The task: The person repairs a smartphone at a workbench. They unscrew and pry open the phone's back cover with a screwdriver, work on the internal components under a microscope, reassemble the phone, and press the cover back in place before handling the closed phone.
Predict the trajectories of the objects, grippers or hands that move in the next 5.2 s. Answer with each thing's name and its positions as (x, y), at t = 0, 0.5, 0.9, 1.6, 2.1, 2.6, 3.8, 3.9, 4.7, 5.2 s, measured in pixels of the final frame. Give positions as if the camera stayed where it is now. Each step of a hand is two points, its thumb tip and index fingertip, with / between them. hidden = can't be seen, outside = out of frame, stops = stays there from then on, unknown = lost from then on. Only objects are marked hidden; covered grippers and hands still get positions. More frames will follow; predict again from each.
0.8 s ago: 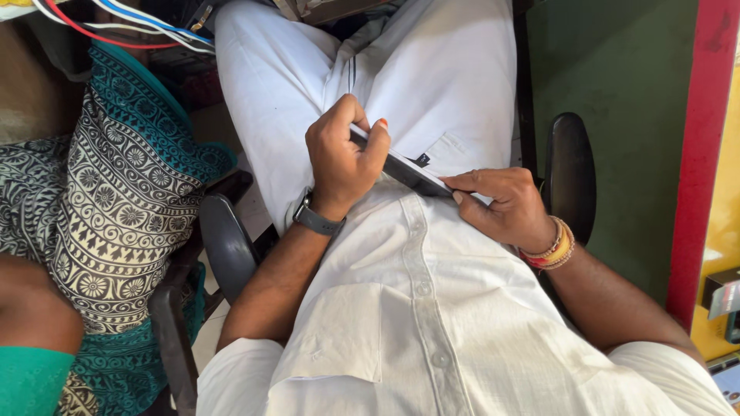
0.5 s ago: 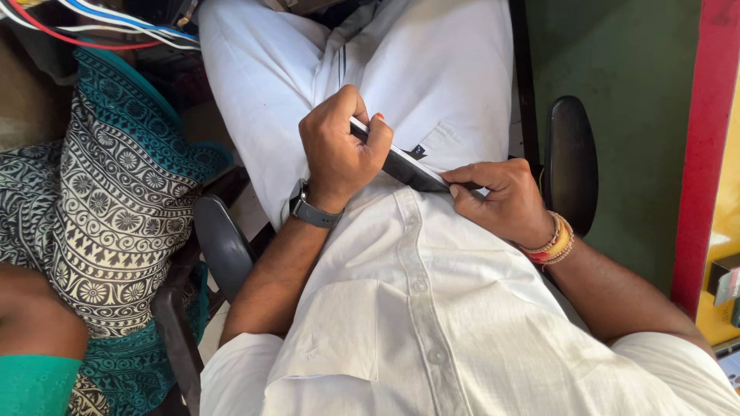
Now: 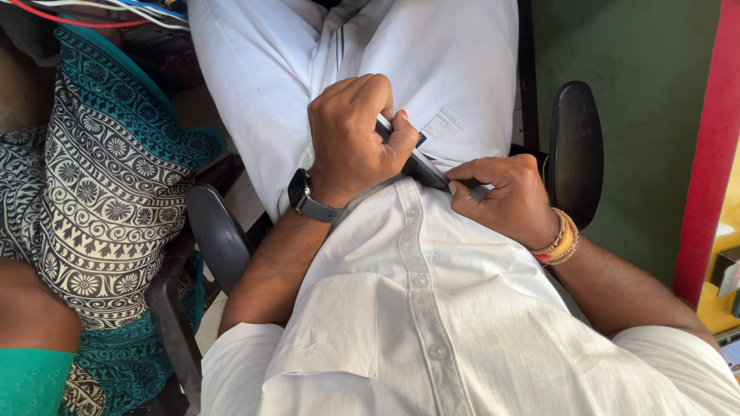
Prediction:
smartphone without back cover: (405, 153) (424, 164) (437, 148) (323, 116) (326, 107) (338, 113) (462, 37) (435, 48) (415, 55) (407, 64)
left hand: (398, 110)/(378, 121) (433, 129)/(400, 135) (440, 150)/(408, 147) (149, 46)/(247, 69) outside/(273, 54) outside/(292, 61) (391, 86)/(384, 69) (369, 75)/(363, 71) (391, 77)/(395, 48) (378, 60)/(378, 39)
right hand: (453, 186)/(450, 177) (449, 172)/(456, 168) (439, 152)/(455, 147) (399, 134)/(389, 121) (394, 135)/(374, 139) (392, 123)/(375, 125) (480, 45)/(479, 33) (471, 65)/outside (393, 104)/(418, 19) (380, 119)/(414, 23)

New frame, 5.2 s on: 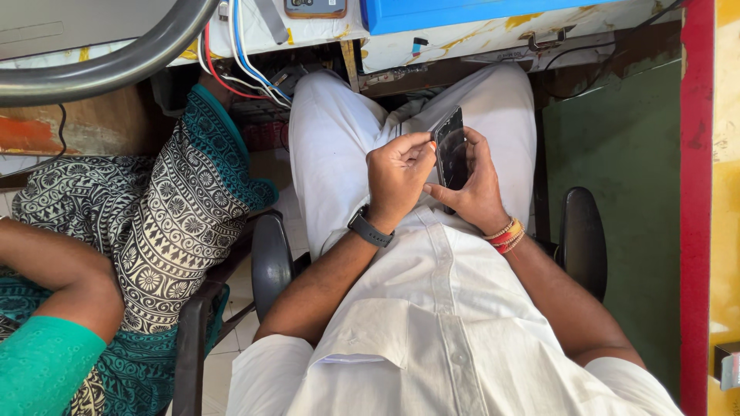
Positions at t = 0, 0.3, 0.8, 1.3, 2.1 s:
left hand: (431, 146)/(433, 133) (433, 150)/(435, 140) (431, 154)/(434, 143) (434, 160)/(436, 149) (435, 163)/(438, 156)

